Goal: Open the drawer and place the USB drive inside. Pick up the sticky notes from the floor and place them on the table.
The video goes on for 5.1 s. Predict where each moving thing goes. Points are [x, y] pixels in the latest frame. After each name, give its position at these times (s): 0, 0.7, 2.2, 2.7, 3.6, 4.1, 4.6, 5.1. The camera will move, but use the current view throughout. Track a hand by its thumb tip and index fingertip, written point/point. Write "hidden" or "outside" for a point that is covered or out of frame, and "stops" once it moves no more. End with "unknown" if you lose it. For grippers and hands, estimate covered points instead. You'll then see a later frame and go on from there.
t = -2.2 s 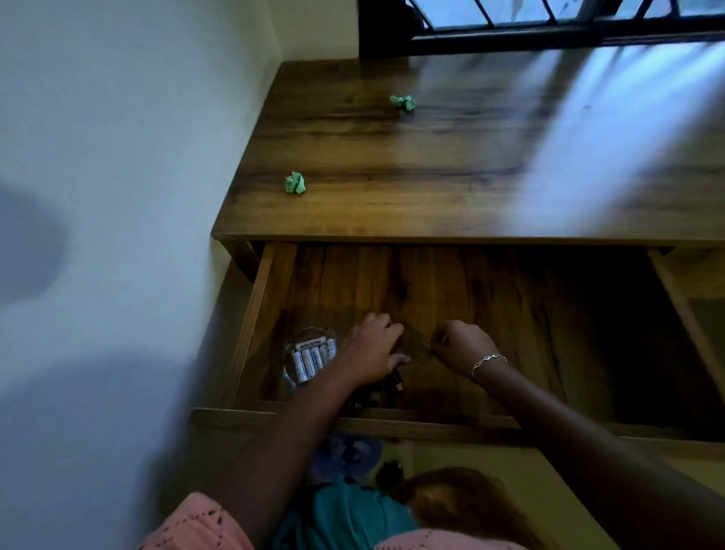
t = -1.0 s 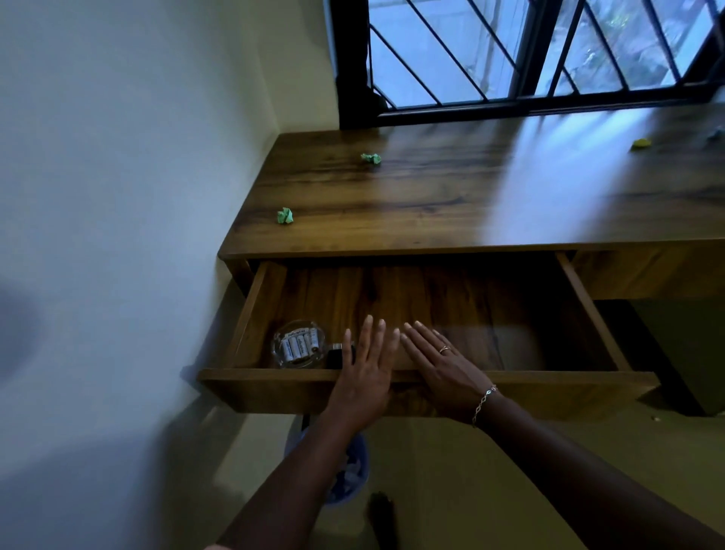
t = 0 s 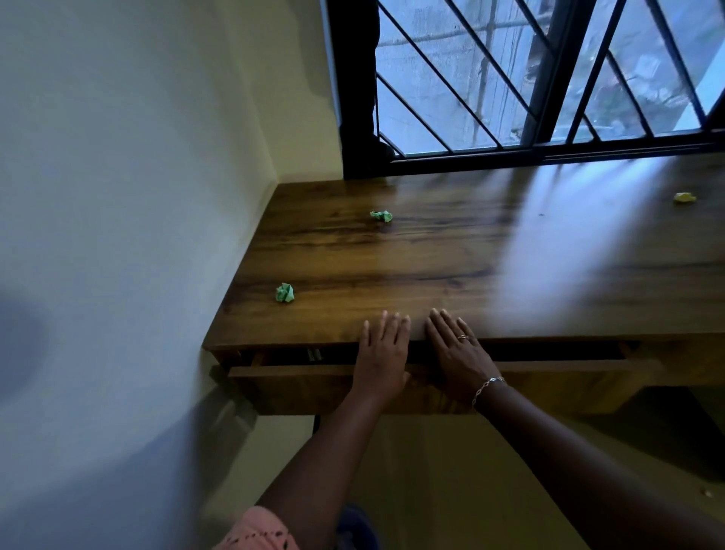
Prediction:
wooden desk drawer: [431, 383] [424, 366] hidden hidden hidden hidden hidden hidden
left hand: [406, 360]/[405, 307] [409, 349]/[411, 329] outside outside outside outside outside outside
right hand: [427, 388]/[433, 327] [421, 344]/[426, 319] outside unknown

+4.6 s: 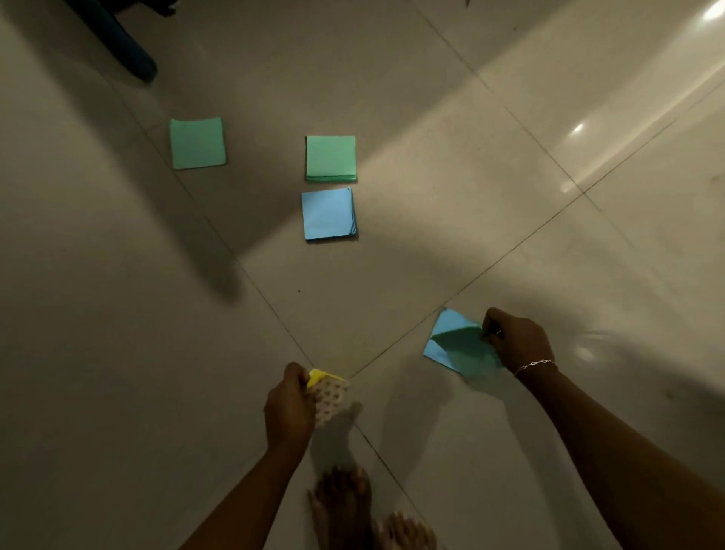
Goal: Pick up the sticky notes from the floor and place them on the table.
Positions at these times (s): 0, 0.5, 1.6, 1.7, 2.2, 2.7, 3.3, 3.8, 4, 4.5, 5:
right hand: [485, 334]/[488, 329] outside unknown

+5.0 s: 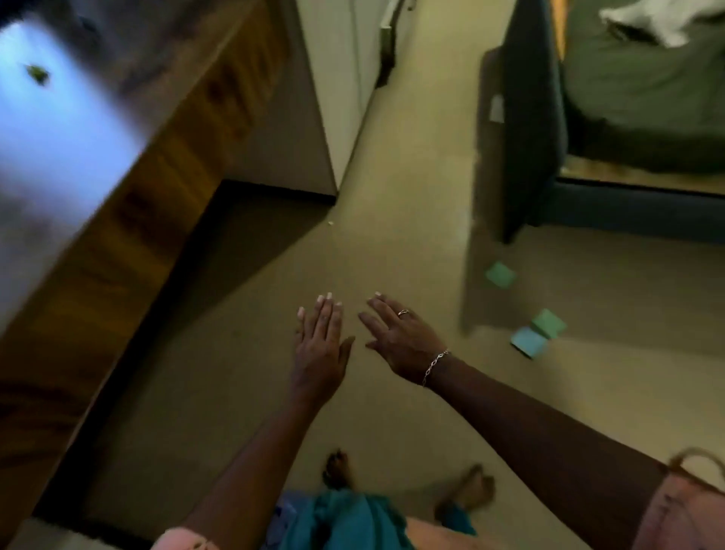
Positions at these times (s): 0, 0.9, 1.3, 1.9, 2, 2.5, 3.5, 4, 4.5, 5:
blue sticky note pad with curled corner: [529, 341] [529, 341] [529, 341] [525, 344] [526, 344] [536, 352] [592, 304] [263, 288] outside outside
blue sticky note pad: hidden [541, 443] [541, 443] [538, 439] [539, 439] [548, 437] [704, 333] [371, 241] outside outside
left hand: [350, 338]/[336, 311] [584, 347]/[587, 335] [538, 341]/[541, 333] [522, 341]/[530, 326] [522, 341]/[528, 324] [530, 343]/[530, 338] [569, 301]/[558, 299] [242, 312]/[238, 299] outside outside
right hand: [371, 349]/[373, 333] [665, 471]/[662, 455] [568, 468]/[572, 451] [533, 457]/[545, 446] [533, 457]/[546, 447] [558, 439]/[557, 433] outside/[723, 333] [393, 238]/[394, 228] [7, 330]/[3, 314] outside

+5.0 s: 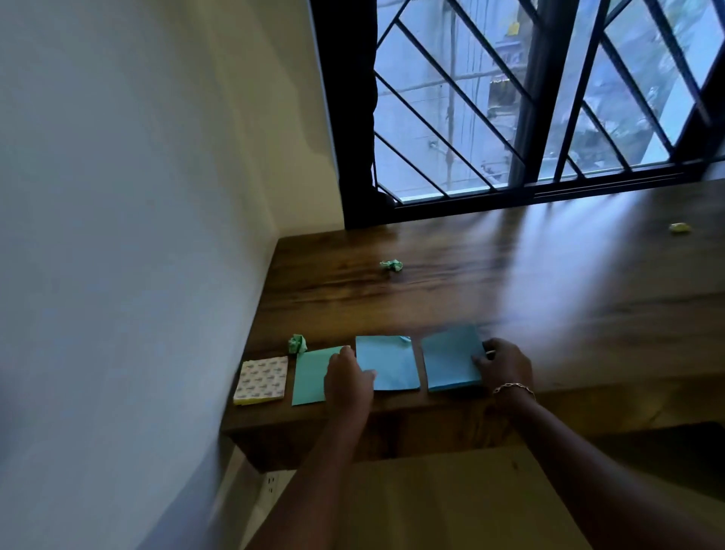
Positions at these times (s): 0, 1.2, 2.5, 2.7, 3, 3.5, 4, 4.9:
blue sticky note pad: [453, 358] [436, 360] hidden hidden hidden hidden hidden hidden
left hand: [369, 366]/[349, 349] [404, 401]/[376, 380] unknown
right hand: [477, 355]/[480, 346] [403, 386]/[421, 368] unknown

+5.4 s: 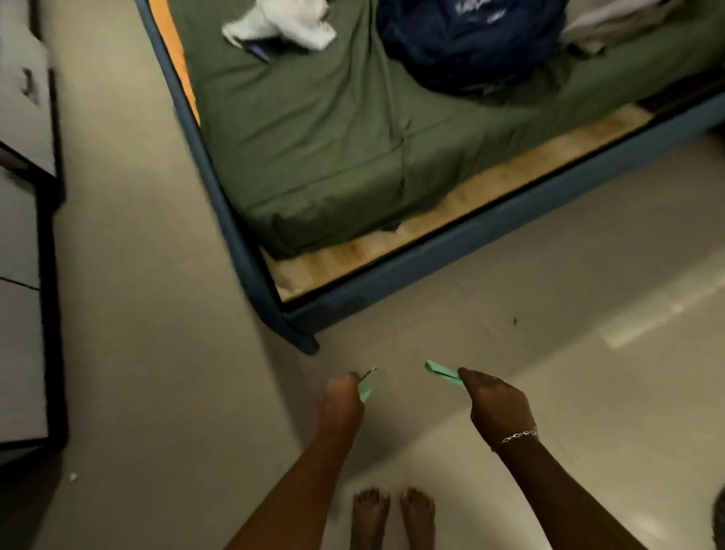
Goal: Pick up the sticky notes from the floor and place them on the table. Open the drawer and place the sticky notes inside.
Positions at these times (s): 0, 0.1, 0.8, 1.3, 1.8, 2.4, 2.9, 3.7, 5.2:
green sticky note pad: [366, 384] [369, 372] [28, 544] hidden hidden hidden hidden hidden hidden
green sticky note pad: [445, 373] [455, 364] [154, 405] hidden hidden hidden hidden hidden hidden
left hand: [353, 384]/[357, 376] [350, 374]/[357, 369] outside unknown
right hand: [478, 405]/[463, 388] [500, 409]/[479, 378] [238, 414]/[202, 392] unknown

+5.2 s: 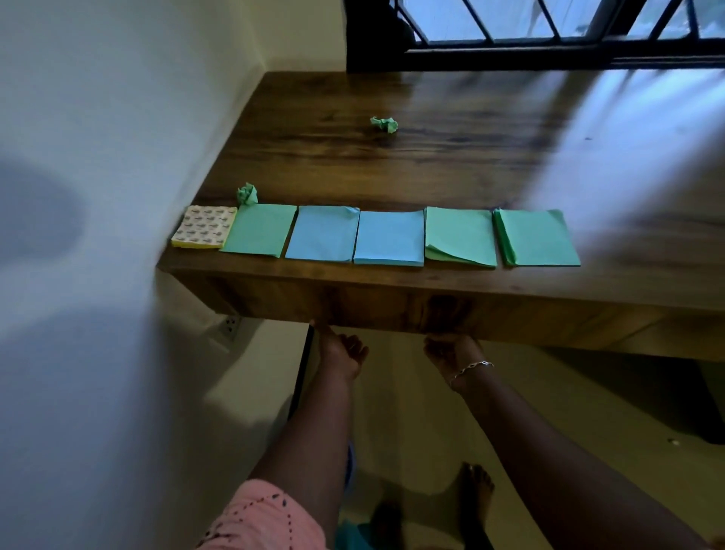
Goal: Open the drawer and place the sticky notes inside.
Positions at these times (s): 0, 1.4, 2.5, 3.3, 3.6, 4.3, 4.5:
wooden desk drawer: [419, 308] [427, 355] [426, 413] [422, 406] stops
left hand: [319, 315]/[348, 325] [308, 402]/[347, 388] [284, 510]/[335, 492] outside/[377, 527] [410, 517]/[394, 444] [468, 325]/[454, 259] [494, 315]/[478, 246]
right hand: [429, 343]/[433, 331] [436, 429]/[444, 407] outside/[441, 539] outside/[411, 533] [456, 542]/[456, 463] [505, 339]/[537, 278] [511, 328]/[548, 257]

